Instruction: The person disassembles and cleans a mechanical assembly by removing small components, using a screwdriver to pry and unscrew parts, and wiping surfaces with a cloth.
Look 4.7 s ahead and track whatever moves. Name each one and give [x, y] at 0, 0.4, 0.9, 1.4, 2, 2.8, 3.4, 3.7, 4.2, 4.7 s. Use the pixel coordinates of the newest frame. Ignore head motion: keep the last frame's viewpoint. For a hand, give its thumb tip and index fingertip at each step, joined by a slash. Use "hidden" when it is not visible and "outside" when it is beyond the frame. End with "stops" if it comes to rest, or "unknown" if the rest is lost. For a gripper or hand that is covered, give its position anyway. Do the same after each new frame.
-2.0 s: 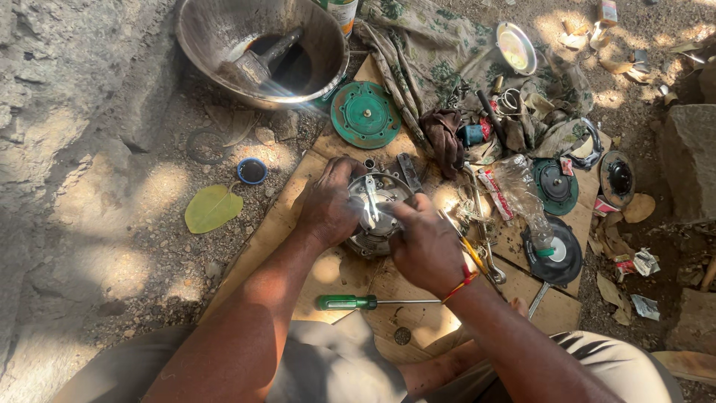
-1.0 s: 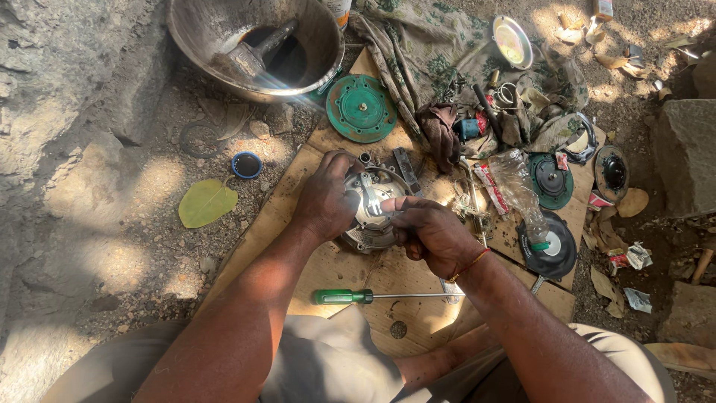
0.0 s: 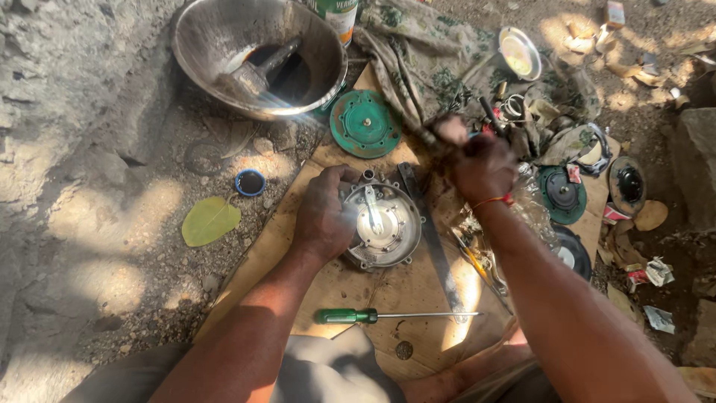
dark brown rag: [450, 151] [413, 180] [412, 175] [410, 181] [422, 202] stops
camouflage cloth: [464, 72] [464, 72] [464, 72] [464, 72] [464, 72] [473, 78] [480, 76] [478, 75] [474, 77] [473, 82]
right hand: [449, 150]/[461, 156] [379, 203]/[371, 191] [385, 207]/[376, 187] [399, 207]/[398, 186] [496, 145]/[498, 143] [526, 155]/[528, 149] [525, 151]/[520, 141] [514, 157]/[512, 152] [514, 151]/[516, 147] [483, 119]/[481, 115]

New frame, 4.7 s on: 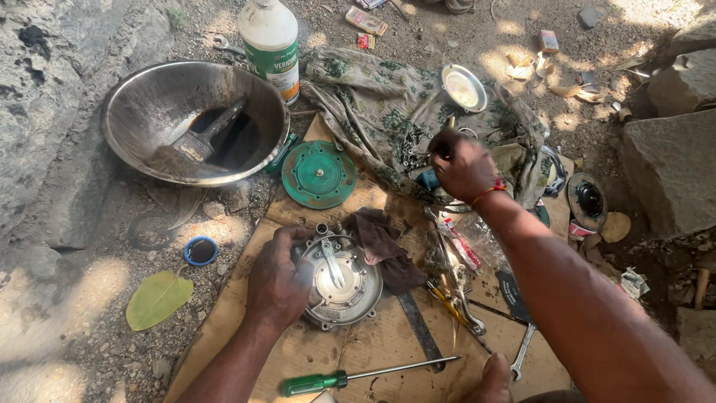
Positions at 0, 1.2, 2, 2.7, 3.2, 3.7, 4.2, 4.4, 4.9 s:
round metal housing with lever: [338, 279] [336, 280] [333, 298] stops
small dark metal valve part: hidden hidden [350, 245] [330, 241] stops
left hand: [302, 259]/[299, 234] [297, 260]/[297, 234] [356, 307]/[339, 265] [315, 251]/[316, 241] [315, 245]/[318, 230] [318, 244]/[318, 233] [321, 240]/[325, 233] [315, 233]/[323, 243] [314, 235]/[328, 247]
right hand: [436, 155]/[434, 151] [407, 172]/[420, 179] [366, 252]/[361, 240] [368, 237]/[355, 227] [371, 238]/[359, 224] [362, 240]/[356, 227] [352, 243]/[355, 224] [346, 250]/[349, 230] [344, 246]/[343, 235]

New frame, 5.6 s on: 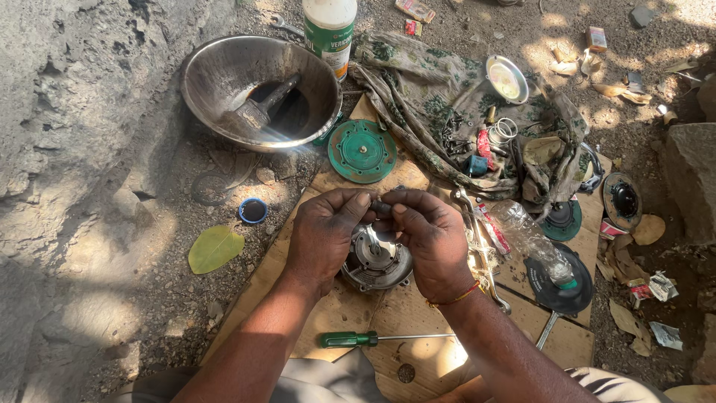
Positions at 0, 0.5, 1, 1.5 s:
clear plastic bottle with green cap: [531, 241] [531, 241] [520, 234] [568, 170]
left hand: [366, 196]/[376, 198] [372, 203]/[377, 199] [337, 181]/[334, 187] [328, 179]/[329, 180]
right hand: [398, 208]/[387, 198] [393, 209]/[384, 198] [508, 252]/[520, 210] [576, 179]/[562, 170]

